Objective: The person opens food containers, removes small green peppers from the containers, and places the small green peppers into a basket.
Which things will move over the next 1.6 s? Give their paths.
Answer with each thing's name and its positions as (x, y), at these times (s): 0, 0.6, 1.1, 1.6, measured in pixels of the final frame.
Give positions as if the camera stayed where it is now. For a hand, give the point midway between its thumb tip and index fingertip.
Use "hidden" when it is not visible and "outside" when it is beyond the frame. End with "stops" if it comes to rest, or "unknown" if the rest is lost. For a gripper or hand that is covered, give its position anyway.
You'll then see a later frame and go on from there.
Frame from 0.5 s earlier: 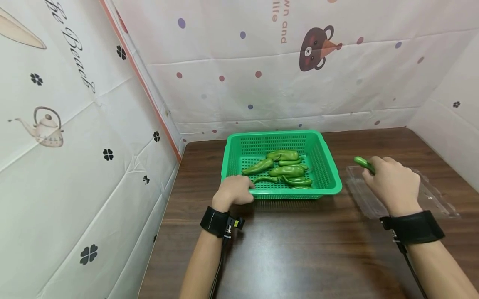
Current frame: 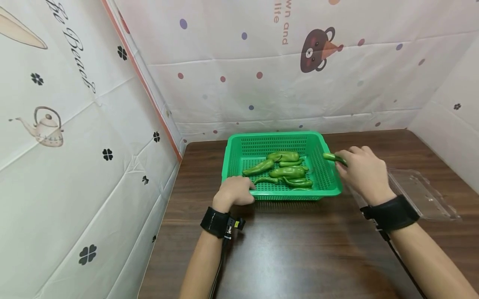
small green pepper: (335, 159) (288, 171) (277, 181) (274, 187)
right hand: (340, 161) (293, 173) (283, 182) (285, 181)

